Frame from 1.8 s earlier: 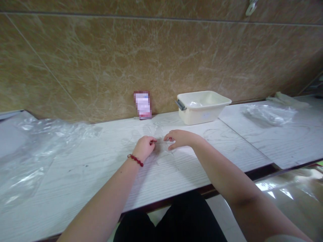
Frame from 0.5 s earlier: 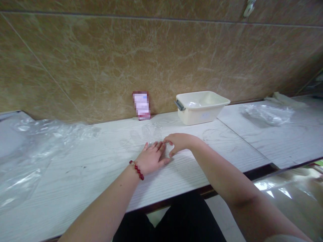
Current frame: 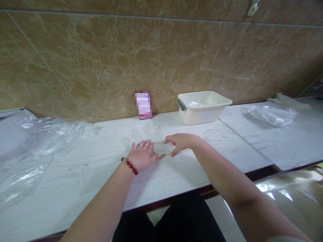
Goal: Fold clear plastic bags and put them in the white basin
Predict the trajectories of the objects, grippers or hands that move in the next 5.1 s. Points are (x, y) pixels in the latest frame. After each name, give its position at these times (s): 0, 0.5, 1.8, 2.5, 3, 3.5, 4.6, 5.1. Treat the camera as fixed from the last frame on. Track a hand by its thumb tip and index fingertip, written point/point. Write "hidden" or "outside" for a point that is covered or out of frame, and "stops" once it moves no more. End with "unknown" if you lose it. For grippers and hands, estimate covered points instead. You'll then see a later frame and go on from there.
clear plastic bag: (151, 143) (147, 145) (147, 145) (148, 144) (146, 144) stops
left hand: (161, 154)/(154, 144) (120, 140)/(116, 138) (122, 137)/(122, 136) (136, 133)/(130, 128) (140, 134)/(134, 129) (140, 133)/(137, 131) (134, 151)/(135, 150) (133, 145)/(135, 140)
right hand: (173, 158)/(165, 143) (173, 158)/(164, 143) (173, 157)/(164, 143) (163, 137)/(161, 134) (147, 134)/(142, 128) (144, 136)/(138, 129) (145, 140)/(143, 140) (147, 139)/(145, 137)

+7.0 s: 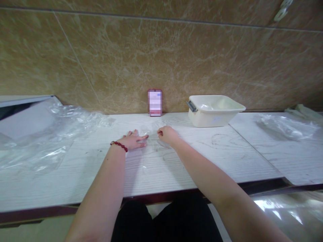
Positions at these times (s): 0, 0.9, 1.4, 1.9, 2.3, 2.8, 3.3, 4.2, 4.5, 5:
left hand: (147, 145)/(146, 136) (146, 139)/(144, 133) (146, 143)/(145, 135) (143, 139)/(144, 132) (145, 140)/(146, 135) (146, 143)/(145, 135) unknown

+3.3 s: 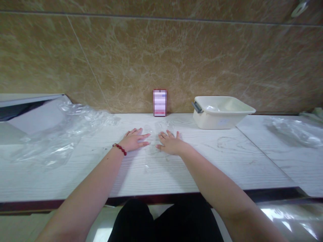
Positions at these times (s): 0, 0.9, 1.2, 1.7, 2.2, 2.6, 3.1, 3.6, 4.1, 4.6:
clear plastic bag: (156, 142) (156, 142) (157, 142) (158, 142) (159, 143) (159, 146) (165, 157) (168, 167) (166, 177) (172, 162)
right hand: (155, 146)/(158, 135) (159, 138)/(162, 130) (168, 133)/(168, 127) (172, 128)/(171, 125) (178, 156)/(173, 154) (184, 168)/(180, 168) (190, 180)/(183, 176) (194, 191)/(184, 174) (190, 189)/(182, 185) (187, 162)/(185, 164)

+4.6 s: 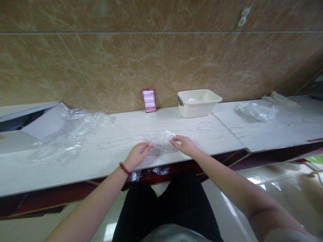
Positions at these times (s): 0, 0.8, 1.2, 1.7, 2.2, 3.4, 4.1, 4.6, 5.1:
clear plastic bag: (161, 143) (159, 138) (158, 138) (158, 138) (156, 135) (156, 150) stops
left hand: (151, 147)/(153, 147) (150, 137)/(147, 135) (150, 136)/(149, 132) (149, 134)/(149, 131) (146, 129)/(148, 126) (148, 138)/(149, 129) (145, 140)/(148, 139) (146, 147)/(149, 140) (141, 152)/(144, 138)
right hand: (172, 141)/(171, 143) (167, 133)/(168, 132) (169, 133)/(168, 130) (169, 131)/(171, 125) (168, 126)/(170, 122) (173, 167)/(171, 169) stops

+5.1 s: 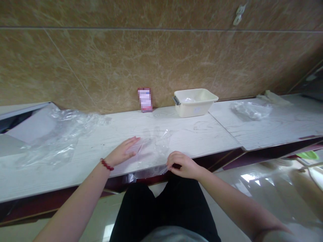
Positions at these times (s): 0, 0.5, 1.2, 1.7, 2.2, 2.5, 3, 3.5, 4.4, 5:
clear plastic bag: (153, 153) (155, 155) (156, 143) (157, 138) stops
left hand: (137, 154)/(140, 139) (138, 179)/(146, 152) (142, 155)/(149, 151) (146, 134)/(146, 136) (147, 131)/(145, 135) (147, 131)/(145, 135) (147, 132)/(142, 130) (144, 138)/(141, 135) (144, 139)/(146, 132) (155, 141)/(155, 133)
right hand: (171, 169)/(169, 170) (172, 169)/(166, 163) (171, 150)/(168, 149) (169, 133)/(170, 132) (168, 128)/(169, 128) (169, 130)/(172, 126) (170, 132)/(171, 126) (169, 132)/(170, 126) (170, 132)/(170, 127) (172, 129)/(170, 125)

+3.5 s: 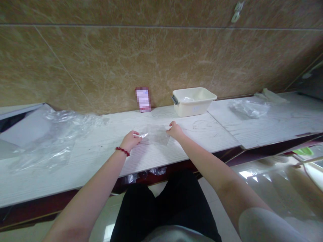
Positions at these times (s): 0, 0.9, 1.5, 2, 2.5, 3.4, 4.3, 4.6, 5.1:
clear plastic bag: (154, 136) (154, 136) (155, 136) (155, 136) (154, 137) (154, 136) (153, 136) (153, 135) (155, 126)
left hand: (143, 139)/(140, 135) (142, 140)/(144, 133) (154, 141)/(154, 133) (155, 143)/(153, 134) (154, 143)/(151, 134) (160, 138)/(155, 132) (163, 144)/(155, 131) (157, 143)/(158, 135) (149, 122)/(155, 121)
right hand: (168, 131)/(169, 126) (169, 132)/(169, 127) (171, 129)/(169, 125) (169, 124)/(166, 122) (154, 136)/(155, 129) (157, 136)/(158, 127) (166, 143)/(167, 143) (167, 138)/(166, 138) (177, 113)/(165, 119)

